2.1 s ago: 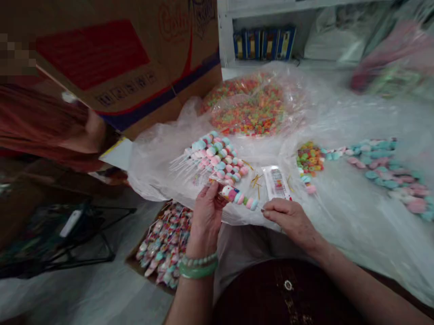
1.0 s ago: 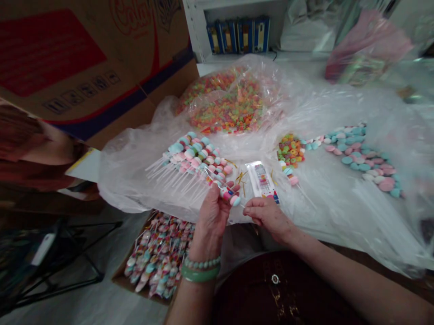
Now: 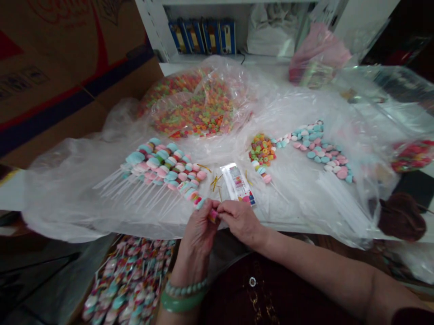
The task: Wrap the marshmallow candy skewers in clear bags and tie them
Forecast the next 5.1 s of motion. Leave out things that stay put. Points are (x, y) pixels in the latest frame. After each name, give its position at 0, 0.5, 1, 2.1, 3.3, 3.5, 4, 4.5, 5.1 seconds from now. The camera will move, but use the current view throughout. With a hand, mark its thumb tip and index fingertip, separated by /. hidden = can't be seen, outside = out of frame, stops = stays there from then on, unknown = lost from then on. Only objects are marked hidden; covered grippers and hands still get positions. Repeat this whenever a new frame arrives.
marshmallow candy skewer: (193, 196) (203, 190) (231, 180) (219, 183) (220, 161) (220, 157) (232, 216) (291, 156) (294, 165)
clear printed candy bag: (195, 198) (205, 192) (231, 178) (219, 181) (221, 159) (221, 155) (238, 212) (291, 156) (294, 165)
gold twist tie: hidden hidden hidden hidden hidden hidden (246, 209) (304, 169) (306, 173)
left hand: (211, 197)/(213, 205) (222, 200)/(225, 192) (233, 203)/(233, 217) (222, 200)/(222, 212) (220, 215)/(218, 221) (214, 187)/(212, 186) (236, 229)/(243, 213) (224, 204)/(225, 193) (226, 210)/(228, 208)
right hand: (219, 215)/(213, 221) (219, 206)/(217, 210) (220, 194)/(226, 183) (223, 206)/(222, 211) (225, 211)/(229, 220) (218, 184)/(215, 190) (239, 215)/(241, 224) (302, 175)/(300, 179) (248, 183)/(248, 179)

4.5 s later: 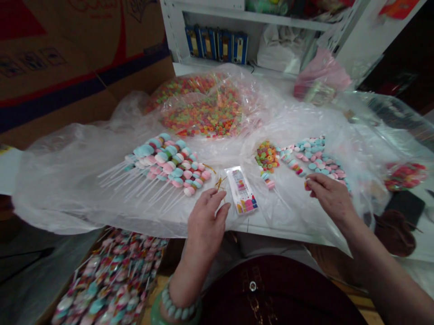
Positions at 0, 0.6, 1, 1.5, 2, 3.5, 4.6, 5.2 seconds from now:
marshmallow candy skewer: (295, 165) (298, 175) stops
clear printed candy bag: (295, 165) (298, 175) stops
pink-tipped marshmallow skewer: (198, 183) (198, 183) (198, 183) (198, 183) (202, 187) (200, 212) (203, 209) (198, 214)
clear printed candy bag: (241, 190) (243, 187) (248, 189) (209, 209) (138, 231) (153, 210) (151, 213) (154, 210)
left hand: (230, 205)/(232, 194) (231, 211)/(233, 210) (235, 210)/(239, 211) (213, 205)/(216, 201) (146, 217)/(145, 216) (155, 203)/(151, 205) (151, 209)/(153, 211) (155, 205)/(156, 208)
right hand: (306, 184)/(303, 187) (252, 187)/(251, 183) (262, 183)/(259, 183) (218, 200)/(220, 206) (185, 212)/(189, 215) (231, 225)/(226, 232) (230, 223)/(228, 229) (232, 226)/(226, 230)

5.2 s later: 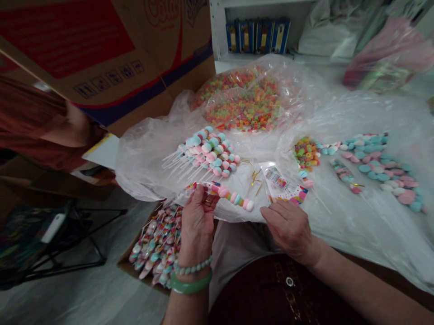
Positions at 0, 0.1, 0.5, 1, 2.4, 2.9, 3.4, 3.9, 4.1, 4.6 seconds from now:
pink-tipped marshmallow skewer: (236, 199) (235, 201) (237, 202) (237, 201) (238, 195) (237, 198) (238, 198) (239, 193) (240, 196) (246, 193)
clear printed candy bag: (202, 189) (201, 190) (205, 192) (206, 193) (209, 187) (209, 187) (218, 187) (218, 187) (222, 186) (221, 182)
left hand: (202, 185)/(203, 187) (202, 185)/(202, 188) (205, 187)/(205, 189) (210, 189)/(207, 192) (207, 183)/(209, 186) (220, 184)/(222, 184) (225, 185)/(228, 188) (230, 184)/(232, 188) (233, 185)/(230, 185) (230, 178)/(228, 177)
right hand: (268, 215)/(262, 218) (269, 215)/(262, 217) (265, 212)/(263, 219) (263, 215)/(264, 217) (260, 214)/(261, 220) (262, 214)/(260, 219) (258, 217)/(258, 218) (260, 209)/(259, 216) (261, 212)/(258, 216) (266, 210)/(267, 213)

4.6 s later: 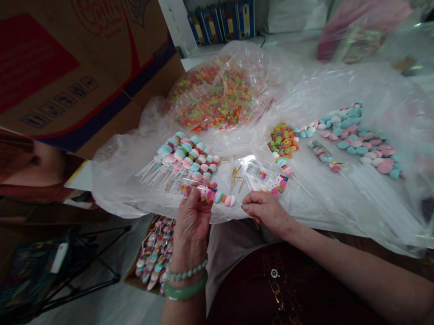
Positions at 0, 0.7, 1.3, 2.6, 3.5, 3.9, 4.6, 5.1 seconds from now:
pink-tipped marshmallow skewer: (218, 197) (217, 196) (223, 198) (221, 197) (223, 196) (220, 198) (219, 190) (218, 186)
clear printed candy bag: (192, 190) (189, 189) (198, 194) (200, 191) (206, 190) (202, 191) (216, 188) (218, 186)
left hand: (201, 184)/(199, 184) (211, 184)/(209, 185) (204, 186)/(206, 188) (207, 185)/(212, 187) (204, 184)/(207, 183) (192, 185)/(207, 180) (214, 180)/(226, 183) (236, 187)/(237, 188)
right hand: (244, 209)/(245, 211) (243, 210)/(244, 214) (245, 207)/(245, 212) (240, 209)/(242, 210) (243, 207)/(243, 214) (242, 210)/(243, 218) (242, 206)/(243, 209) (244, 197)/(235, 186)

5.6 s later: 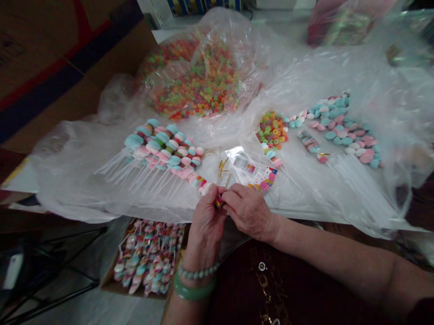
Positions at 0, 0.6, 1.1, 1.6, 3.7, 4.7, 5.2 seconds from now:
pink-tipped marshmallow skewer: (199, 183) (200, 190) (210, 175) (200, 177) hidden (233, 214) (323, 134)
clear printed candy bag: (199, 183) (200, 190) (210, 175) (200, 177) hidden (233, 214) (323, 134)
gold twist tie: hidden hidden (224, 167) (225, 162) hidden (246, 215) (291, 184)
left hand: (217, 184)/(220, 190) (222, 198)/(226, 199) (206, 196)/(210, 200) (196, 196)/(199, 203) (217, 207)/(213, 212) (239, 226)/(241, 216) (222, 176)/(227, 177)
right hand: (224, 205)/(219, 202) (223, 198)/(224, 202) (219, 175)/(219, 176) (225, 175)/(223, 180) (223, 209)/(231, 219) (250, 218)/(250, 225) (327, 147)/(324, 135)

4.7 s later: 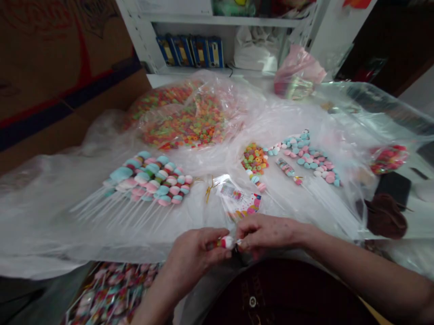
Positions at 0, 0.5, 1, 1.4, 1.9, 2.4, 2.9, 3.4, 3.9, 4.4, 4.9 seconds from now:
pink-tipped marshmallow skewer: (224, 243) (296, 162) (298, 170) stops
clear printed candy bag: (224, 243) (296, 162) (298, 170) stops
gold twist tie: (237, 244) (276, 206) (307, 177) stops
blue-tipped marshmallow skewer: hidden hidden hidden (162, 186) (162, 186) (150, 177) (200, 189) (205, 192) (197, 214) (198, 219) (196, 228)
clear printed candy bag: hidden (240, 201) (241, 199) (207, 212) (123, 257) (114, 257) (167, 228) (168, 212) (148, 222) (140, 228) (142, 232)
left hand: (232, 254)/(233, 243) (213, 204)/(217, 204) (218, 214)/(222, 215) (223, 214)/(228, 212) (126, 240)/(132, 244) (129, 249)/(130, 245) (185, 218)/(183, 226) (160, 214)/(163, 213) (141, 224)/(145, 221) (139, 222)/(141, 224) (141, 227)/(144, 230)
right hand: (242, 244)/(242, 251) (299, 173)/(296, 163) (249, 189)/(249, 190) (218, 204)/(223, 209) (142, 212)/(140, 215) (123, 200)/(130, 202) (198, 230)/(201, 236) (233, 216)/(233, 224) (230, 228)/(226, 234) (236, 230)/(224, 230) (230, 234)/(225, 240)

